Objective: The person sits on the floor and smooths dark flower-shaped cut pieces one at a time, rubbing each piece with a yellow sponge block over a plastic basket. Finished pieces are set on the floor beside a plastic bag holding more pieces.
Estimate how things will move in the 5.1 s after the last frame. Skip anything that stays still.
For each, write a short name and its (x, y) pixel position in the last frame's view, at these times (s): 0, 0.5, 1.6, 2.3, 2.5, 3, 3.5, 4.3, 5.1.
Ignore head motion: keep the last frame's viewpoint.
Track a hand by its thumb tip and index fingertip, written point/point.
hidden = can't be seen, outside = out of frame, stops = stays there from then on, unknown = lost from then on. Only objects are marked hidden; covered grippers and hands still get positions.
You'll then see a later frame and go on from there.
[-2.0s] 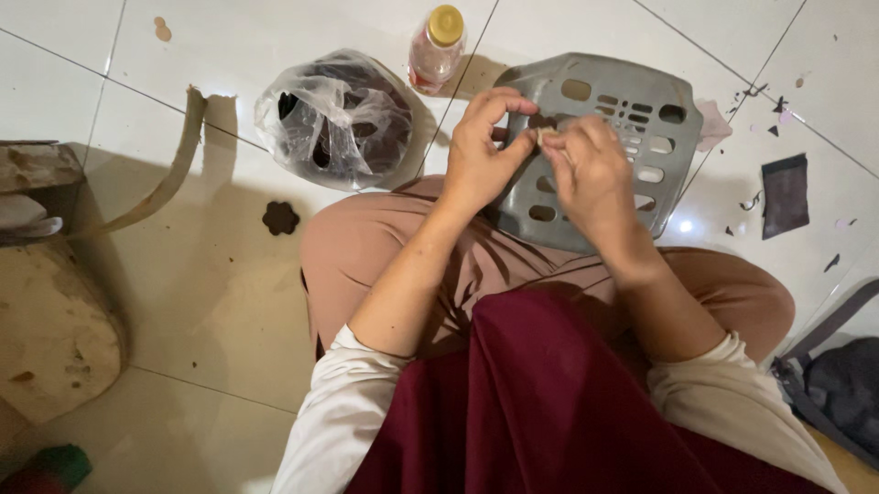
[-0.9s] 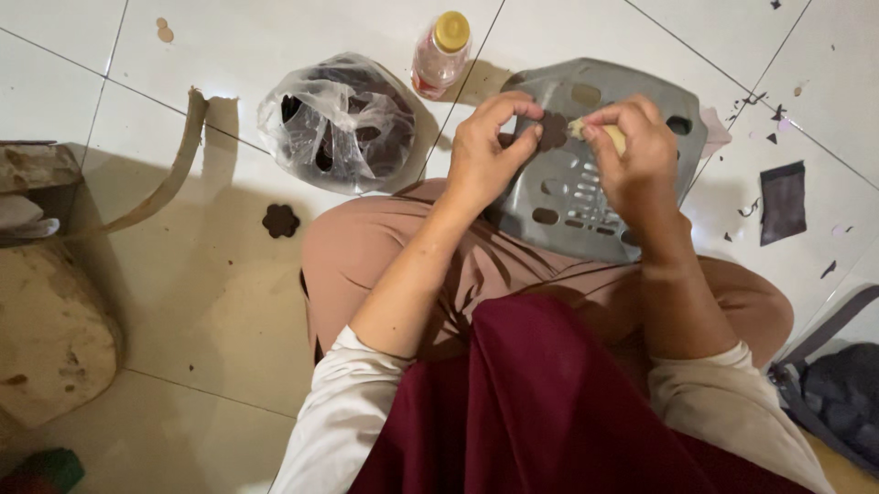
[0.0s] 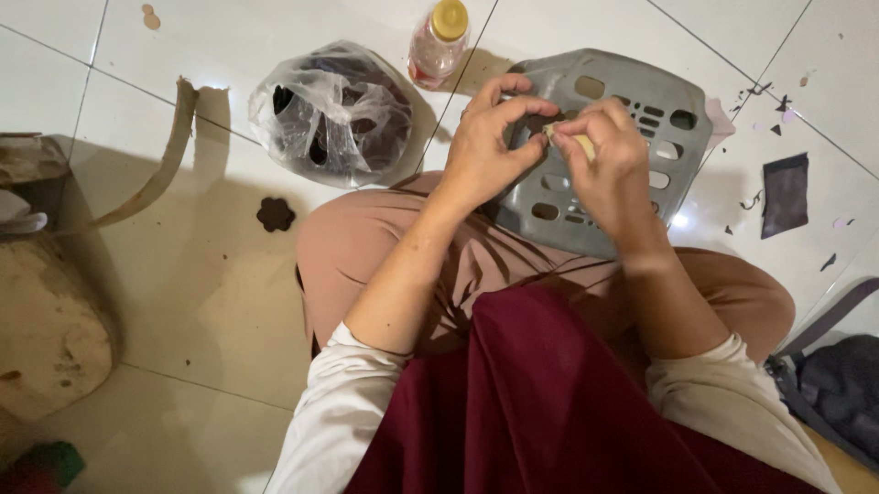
yellow sponge block: (577, 143) (611, 130) (598, 127) (625, 109) (591, 124) (596, 138) (624, 118) (592, 137) (596, 145)
left hand: (541, 141)/(548, 108) (539, 138)/(540, 98) (539, 139)/(555, 103) (533, 131)/(561, 93) (565, 144)/(568, 97) (568, 138)/(565, 127) (544, 114)/(536, 80) (548, 131)/(538, 66) (549, 134)/(554, 118)
right hand: (558, 136)/(566, 129) (590, 122)/(600, 117) (579, 118)/(585, 114) (633, 104)/(630, 99) (598, 117)/(599, 108) (589, 132)/(583, 125) (605, 114)/(609, 103) (566, 134)/(575, 127) (573, 142)/(585, 137)

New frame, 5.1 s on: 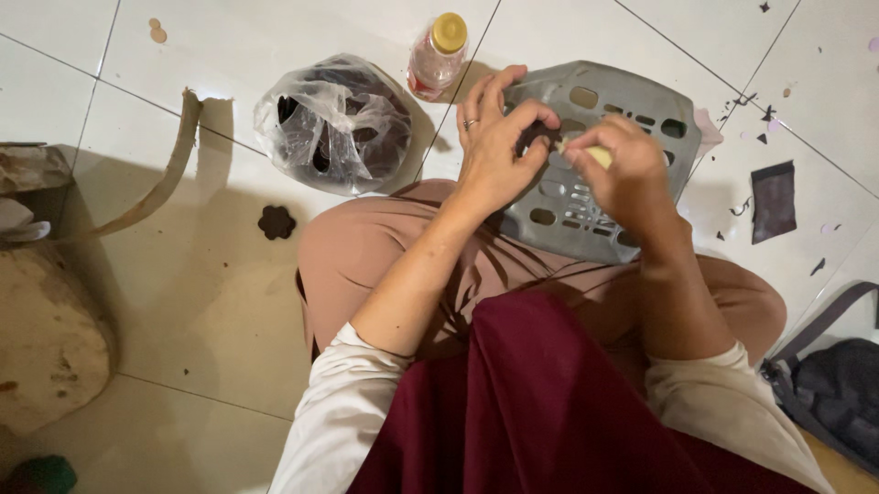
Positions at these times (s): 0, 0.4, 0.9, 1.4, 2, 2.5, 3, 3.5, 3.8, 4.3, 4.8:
yellow sponge block: (591, 154) (582, 160) (584, 148) (622, 133) (582, 155) (585, 153) (575, 146) (577, 144) (586, 155) (597, 126) (596, 119)
dark flower-shaped piece: (543, 137) (536, 137) (537, 139) (531, 138) (540, 146) (540, 147) (541, 140) (542, 137) (540, 133) (276, 148) (275, 182)
left hand: (545, 144)/(549, 128) (545, 147)/(548, 131) (548, 147)/(545, 130) (544, 140)/(535, 125) (541, 133)/(529, 124) (539, 128)/(522, 120) (538, 120)/(518, 129) (538, 118)/(519, 127) (539, 115)/(519, 121) (268, 138)/(262, 137) (302, 128)/(296, 116)
right hand: (568, 151)/(580, 146) (565, 154)/(572, 152) (564, 142)/(572, 138) (600, 127)/(604, 125) (562, 153)/(566, 147) (563, 146)/(567, 140) (557, 140)/(564, 135) (557, 136)/(565, 131) (563, 155)/(564, 157) (598, 117)/(599, 110) (597, 111)/(598, 104)

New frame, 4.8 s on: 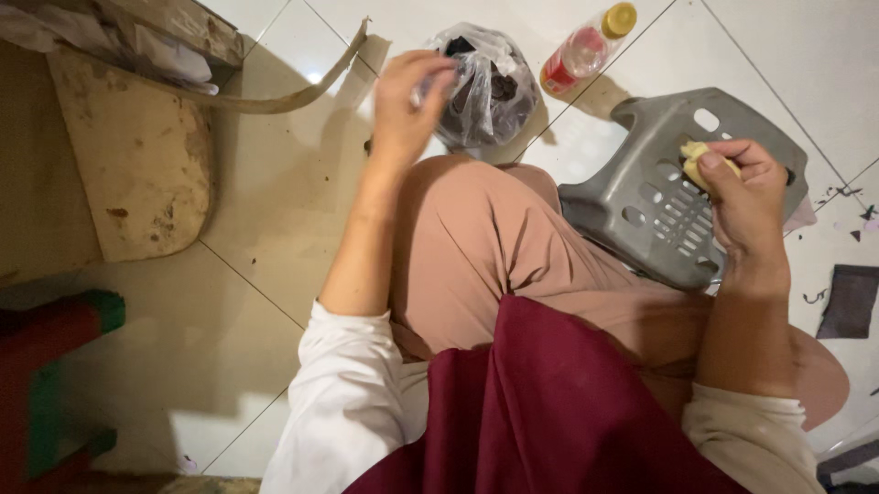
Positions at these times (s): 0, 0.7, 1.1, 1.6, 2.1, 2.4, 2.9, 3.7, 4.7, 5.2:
dark flower-shaped piece: (406, 121) (387, 160) stops
clear plastic bag of dark pieces: (481, 85) (485, 90) (476, 87) (478, 82) (473, 83) (471, 61) (466, 29) (463, 26) (463, 42) (463, 42)
bunch of dark flower-shaped pieces: hidden hidden hidden hidden (512, 114) (514, 85) (529, 74) (518, 96) stops
left hand: (443, 85)/(443, 73) (478, 104)/(480, 62) (493, 104)/(496, 59) (470, 58)/(477, 37) (491, 116)/(495, 97) (502, 67)/(509, 50) (501, 85)/(505, 61) (500, 78)/(511, 72) (648, 147)/(630, 111) (654, 172)/(637, 111)
right hand: (707, 156)/(710, 150) (703, 155)/(705, 148) (701, 154)/(704, 147) (696, 151)/(700, 143) (692, 149)/(695, 141) (689, 151)/(693, 143) (690, 151)/(692, 143) (688, 148)/(693, 141) (710, 152)/(709, 146) (674, 153)/(682, 152)

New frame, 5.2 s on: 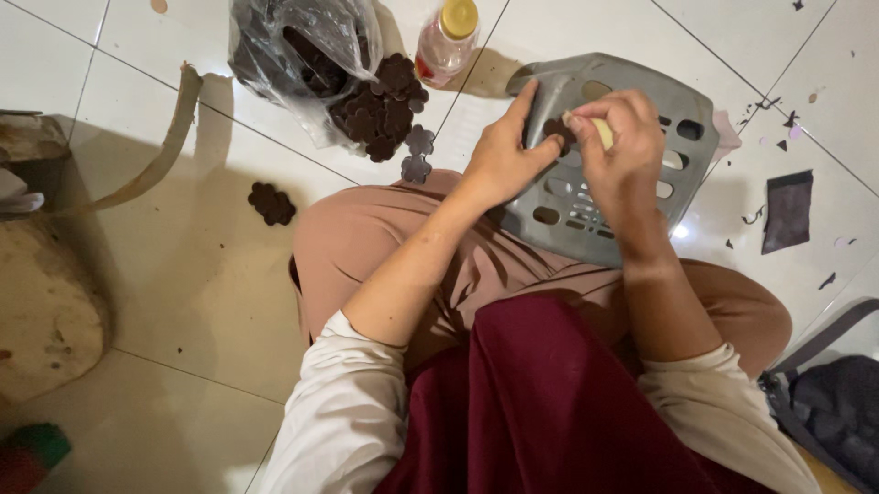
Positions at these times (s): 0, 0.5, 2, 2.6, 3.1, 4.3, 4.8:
yellow sponge block: (596, 130) (600, 130) (590, 124) (599, 116) (602, 128) (622, 110) (596, 116)
dark flower-shaped piece: (558, 134) (559, 138) (558, 139) (556, 123) (558, 119) (563, 111) (556, 102)
left hand: (562, 141)/(530, 74) (559, 149)/(529, 78) (559, 150)/(542, 64) (561, 128)/(540, 60) (558, 125)/(539, 65) (560, 108)/(550, 93) (561, 109)/(560, 82)
right hand: (575, 118)/(582, 116) (574, 123)/(581, 121) (567, 114)/(573, 112) (575, 111)/(579, 103) (585, 121)/(590, 117) (605, 105)/(608, 101) (580, 107)/(589, 103)

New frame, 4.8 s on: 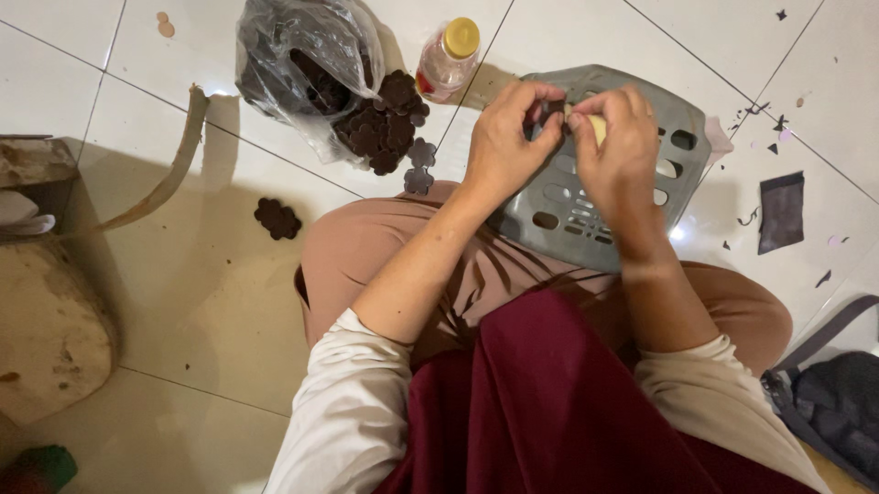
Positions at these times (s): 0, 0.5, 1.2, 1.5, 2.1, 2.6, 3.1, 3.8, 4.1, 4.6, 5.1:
yellow sponge block: (592, 125) (600, 116) (589, 131) (596, 140) (589, 131) (602, 124) (598, 121) (592, 107) (645, 97) (591, 113) (608, 118)
left hand: (558, 119)/(556, 94) (557, 118)/(554, 97) (559, 115)/(550, 107) (557, 113)/(547, 108) (553, 109)/(538, 116) (559, 119)/(536, 109) (559, 123)/(539, 113) (559, 123)/(539, 113) (572, 124)/(540, 108) (581, 126)/(575, 95) (579, 139)/(584, 126)
right hand: (576, 117)/(584, 113) (588, 103)/(598, 100) (575, 128)/(582, 122) (580, 135)/(588, 132) (572, 126)/(584, 127) (576, 128)/(596, 111) (580, 116)/(593, 114) (590, 102)/(598, 102) (665, 71)/(660, 69) (601, 125)/(597, 103) (603, 112)/(604, 103)

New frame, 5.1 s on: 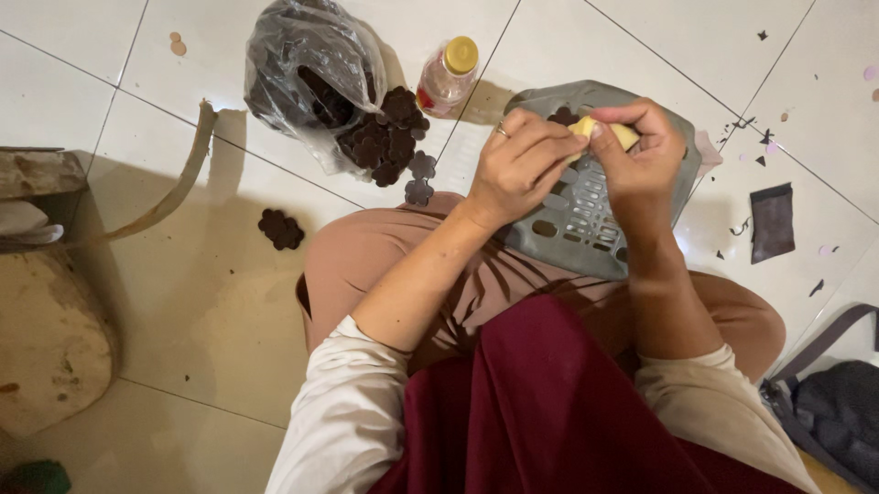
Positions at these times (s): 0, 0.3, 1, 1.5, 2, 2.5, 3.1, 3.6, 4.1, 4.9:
yellow sponge block: (602, 132) (609, 125) (584, 124) (582, 126) (625, 103) (619, 104) (614, 121) (629, 115) stops
plastic bottle with yellow cap and red label: (446, 80) (446, 80) (446, 80) (446, 80) (446, 80) (463, 75) (471, 66) (507, 50) (498, 87) (505, 51)
left hand: (574, 152)/(578, 139) (587, 155)/(588, 140) (564, 137)/(555, 99) (559, 135)/(562, 125) (502, 120)/(507, 72) (484, 91)/(461, 45) (510, 92)/(542, 76) (565, 88)/(588, 67) (510, 103)/(540, 62) (550, 87)/(582, 65)
right hand: (597, 127)/(597, 118) (609, 120)/(616, 112) (584, 137)/(590, 117) (584, 136)/(589, 116) (631, 111)/(638, 93) (621, 104)/(634, 86) (596, 116)/(603, 107) (609, 116)/(659, 94) (618, 118)/(655, 82) (610, 117)/(652, 84)

